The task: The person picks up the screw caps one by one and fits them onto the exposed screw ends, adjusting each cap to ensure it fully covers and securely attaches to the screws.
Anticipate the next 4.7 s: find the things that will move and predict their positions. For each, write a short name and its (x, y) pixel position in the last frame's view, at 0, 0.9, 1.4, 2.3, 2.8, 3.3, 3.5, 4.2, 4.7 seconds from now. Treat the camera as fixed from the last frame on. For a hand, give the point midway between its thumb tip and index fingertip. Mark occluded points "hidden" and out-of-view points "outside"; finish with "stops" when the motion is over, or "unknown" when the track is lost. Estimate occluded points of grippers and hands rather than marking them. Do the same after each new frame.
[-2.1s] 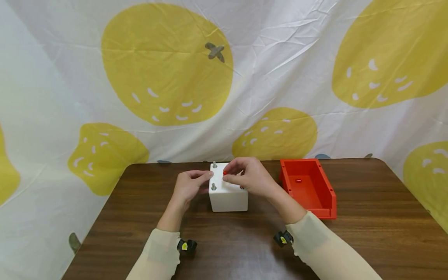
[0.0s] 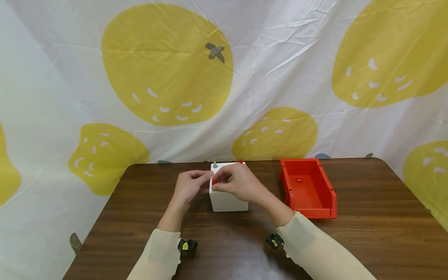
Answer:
right hand: (216, 183) (217, 185) (217, 185) (218, 184) (226, 177) (239, 170) (244, 169) (261, 165) (275, 163)

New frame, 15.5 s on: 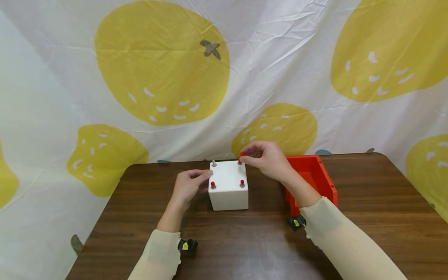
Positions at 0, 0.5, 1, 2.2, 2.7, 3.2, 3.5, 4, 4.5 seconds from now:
small red screw cap: (242, 154) (232, 153) (223, 153) (214, 158) (213, 160) stops
right hand: (242, 156) (232, 155) (225, 155) (215, 160) (216, 162) (216, 163) (216, 163) (217, 163) (224, 158)

